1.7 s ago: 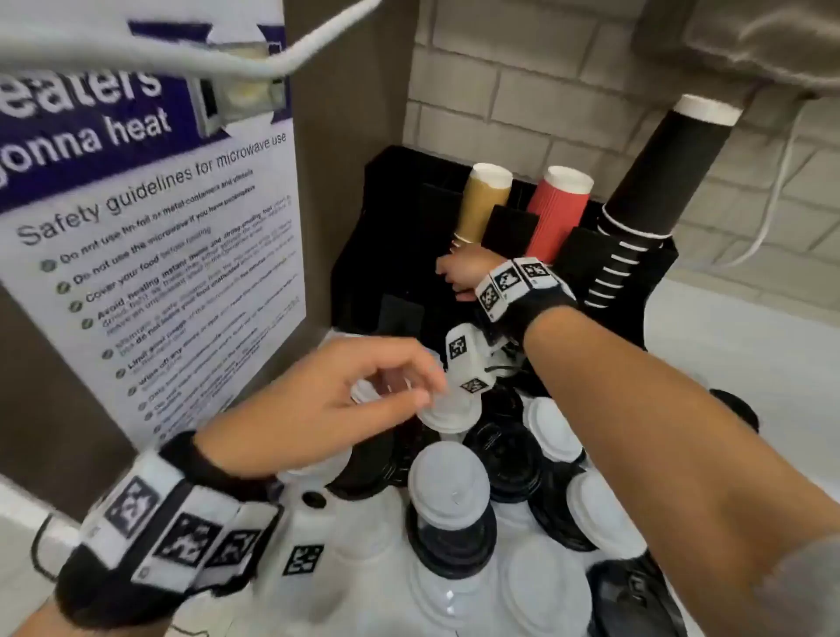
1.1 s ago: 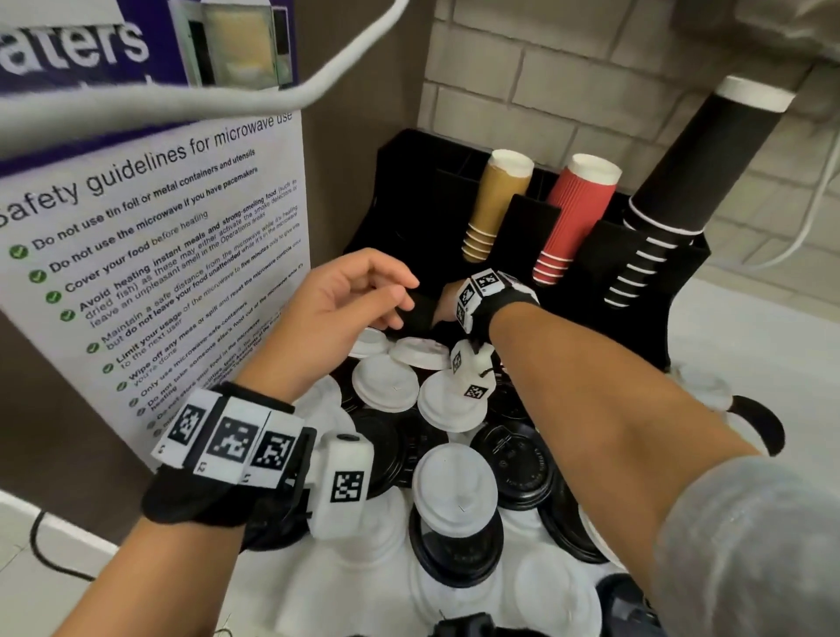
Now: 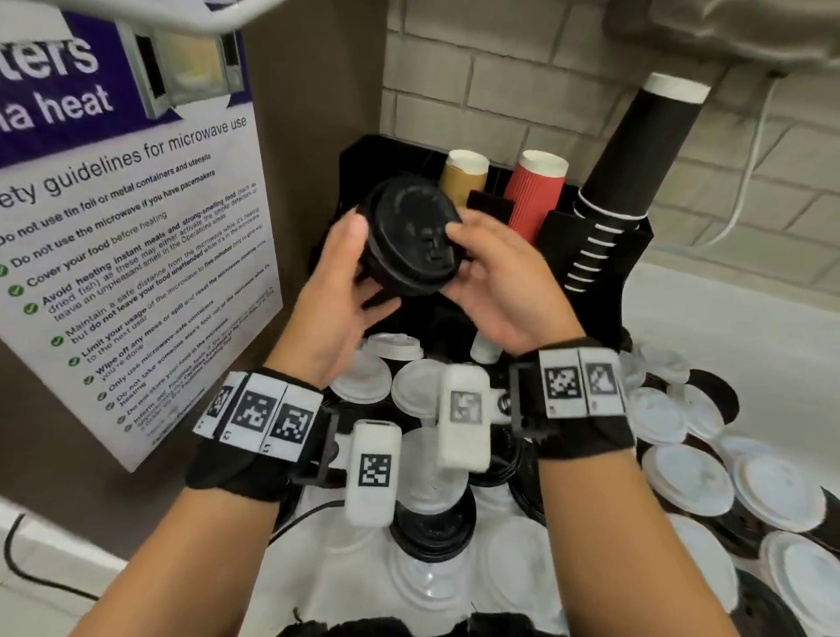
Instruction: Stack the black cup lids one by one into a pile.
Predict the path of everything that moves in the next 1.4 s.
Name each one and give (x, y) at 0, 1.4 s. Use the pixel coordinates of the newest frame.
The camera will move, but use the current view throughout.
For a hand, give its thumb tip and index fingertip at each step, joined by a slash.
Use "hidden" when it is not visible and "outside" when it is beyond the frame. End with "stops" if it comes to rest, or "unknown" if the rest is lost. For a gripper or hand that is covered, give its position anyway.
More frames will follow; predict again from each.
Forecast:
stack of black lids: (409, 236) (300, 274)
left hand: (359, 215)/(383, 209) (293, 234)/(308, 202)
right hand: (445, 227)/(433, 207) (340, 422)/(346, 387)

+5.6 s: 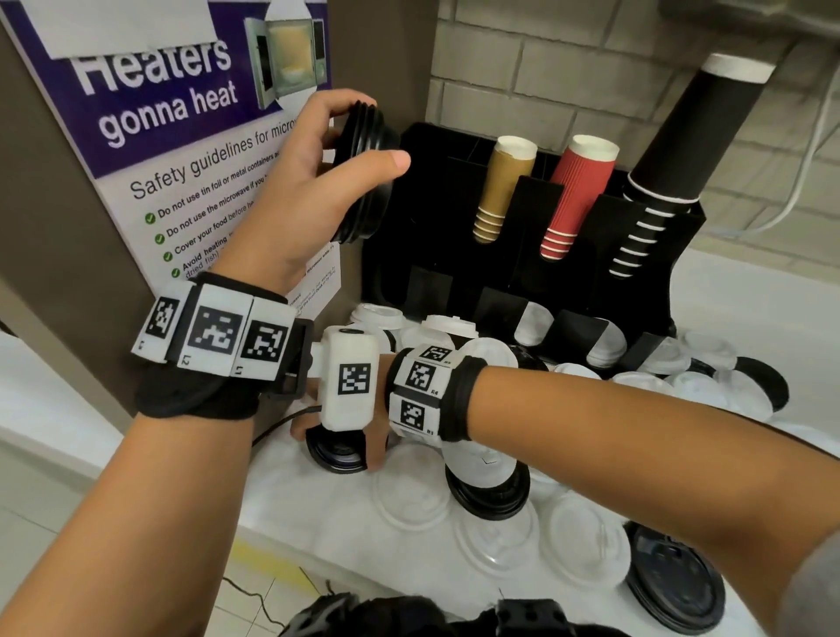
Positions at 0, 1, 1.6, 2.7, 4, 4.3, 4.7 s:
stack of black lids: (364, 171) (422, 304) (416, 314) (342, 255) (354, 233) (366, 244) (436, 302)
black cup lid: (339, 447) (447, 308) hidden hidden hidden hidden hidden
black cup lid: hidden hidden hidden hidden (358, 332) (408, 240) (477, 304)
left hand: (403, 150)/(387, 105) (432, 263)/(440, 236) (426, 282)/(437, 262) (362, 236)/(352, 201) (374, 211)/(365, 171) (395, 229)/(376, 186) (451, 272)/(453, 254)
right hand: (365, 455)/(311, 420) (439, 324)/(455, 255) (424, 346)/(436, 266) (362, 366)/(333, 302) (362, 351)/(338, 300) (413, 248)/(409, 204) (486, 309)/(480, 261)

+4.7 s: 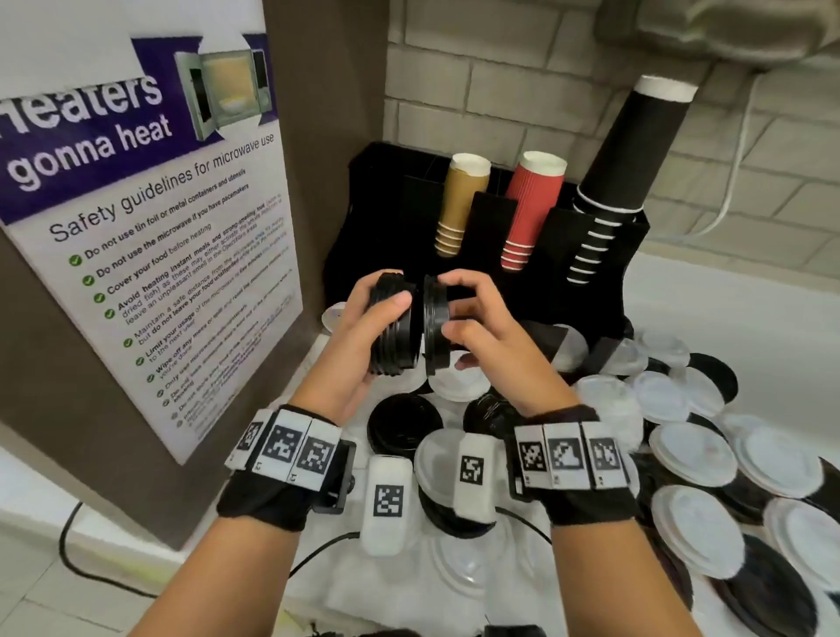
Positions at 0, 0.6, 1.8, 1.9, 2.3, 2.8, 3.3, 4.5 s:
stack of black lids: (394, 323) (395, 342) (338, 296) (341, 297) (361, 308) (327, 283) (348, 290) (391, 315)
black cup lid: (434, 323) (417, 341) hidden hidden hidden hidden hidden hidden
black cup lid: (404, 423) (404, 423) (388, 329) (394, 313) hidden hidden hidden hidden
black cup lid: hidden hidden hidden hidden (352, 387) (324, 390) (399, 292) hidden
left hand: (406, 294)/(409, 273) (410, 321)/(413, 292) (347, 277)/(342, 251) (348, 277)/(343, 253) (377, 286)/(361, 261) (337, 265)/(320, 232) (372, 279)/(341, 235) (407, 304)/(389, 265)
right hand: (443, 327)/(435, 280) (412, 359)/(418, 294) (367, 337)/(375, 290) (396, 312)/(402, 274) (401, 349)/(396, 316) (329, 407)/(316, 358) (404, 290)/(422, 282) (417, 305)/(431, 262)

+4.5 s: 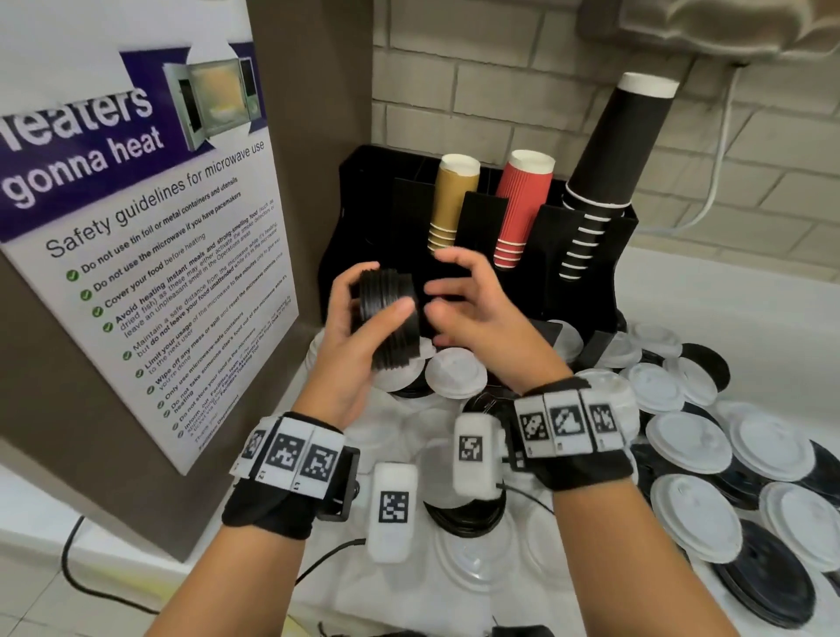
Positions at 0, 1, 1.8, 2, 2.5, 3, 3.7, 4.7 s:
stack of black lids: (388, 318) (327, 298) (319, 303) (331, 304) (420, 334) (420, 331) (389, 315) (406, 351)
black cup lid: (413, 386) (411, 380) (401, 358) (403, 312) (448, 333) hidden hidden hidden
black cup lid: (466, 512) (466, 512) (466, 512) (466, 512) (466, 512) (466, 512) (466, 512) (451, 361)
left hand: (404, 306)/(385, 268) (342, 280)/(319, 250) (319, 279)/(314, 257) (337, 281)/(325, 258) (427, 322)/(426, 282) (431, 318)/(428, 281) (400, 307)/(397, 268) (415, 346)/(421, 299)
right hand: (415, 307)/(426, 263) (406, 388)/(402, 348) (410, 381)/(388, 331) (402, 338)/(406, 281) (448, 352)/(449, 279) (441, 360)/(459, 280) (420, 443)/(419, 363) (452, 382)/(451, 312)

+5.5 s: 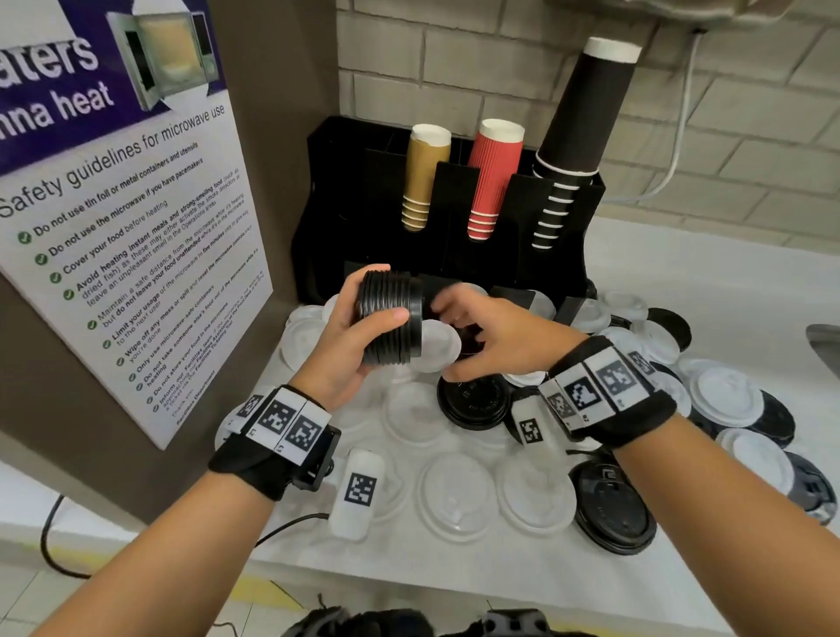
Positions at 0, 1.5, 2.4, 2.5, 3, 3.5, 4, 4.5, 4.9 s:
stack of black lids: (390, 318) (412, 304) (378, 296) (375, 295) (378, 297) (403, 310) (412, 309) (407, 290) (399, 288)
black cup lid: (475, 399) (441, 300) hidden hidden hidden hidden hidden hidden hidden
black cup lid: hidden (465, 357) (462, 362) (464, 360) (468, 267) (419, 275) (420, 281) hidden hidden
white cup lid: (563, 421) (563, 421) (563, 421) (563, 421) (563, 421) (563, 421) (563, 421) (563, 418) (541, 384)
left hand: (404, 314)/(394, 269) (415, 290)/(419, 265) (340, 271)/(389, 265) (343, 272)/(383, 268) (351, 273)/(388, 272) (373, 271)/(421, 276) (371, 275)/(431, 279) (373, 262)/(418, 267) (367, 261)/(411, 264)
right hand: (440, 376)/(427, 308) (432, 333)/(441, 257) (432, 366)/(448, 318) (436, 366)/(448, 309) (459, 268)/(458, 238) (423, 290)/(409, 237) (417, 304)/(398, 249) (532, 425)/(534, 357) (525, 413)/(515, 351)

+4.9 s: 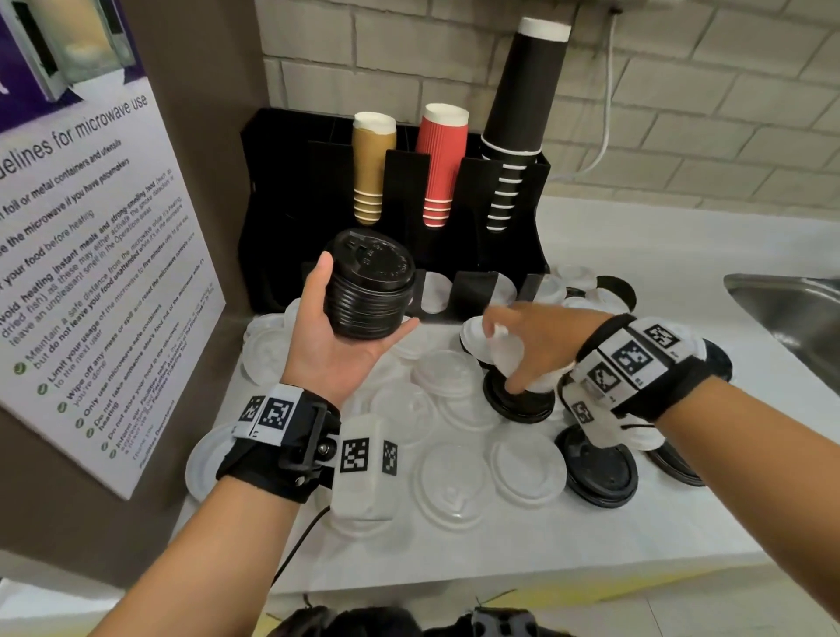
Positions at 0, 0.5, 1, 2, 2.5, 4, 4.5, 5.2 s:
stack of black lids: (369, 284) (399, 277) (437, 295) (459, 298) (427, 278) (406, 263) (445, 271) (434, 275)
black cup lid: (517, 398) (521, 391) (533, 269) (500, 268) hidden hidden hidden hidden
black cup lid: hidden hidden (512, 359) (512, 359) (512, 359) (485, 222) (460, 231) hidden
small white cup lid: (480, 339) (480, 339) (480, 339) (480, 339) (477, 341) (501, 345) stops
left hand: (333, 259)/(376, 258) (364, 252)/(405, 250) (411, 269)/(454, 271) (417, 271)/(467, 272) (387, 260)/(439, 258) (365, 241)/(416, 238) (407, 248)/(452, 248) (400, 257)/(439, 258)
right hand: (508, 391)/(488, 333) (509, 418)/(496, 354) (510, 288)/(503, 228) (474, 255)/(457, 222) (489, 366)/(460, 319) (480, 245)/(471, 184) (451, 244)/(424, 200) (493, 259)/(505, 238)

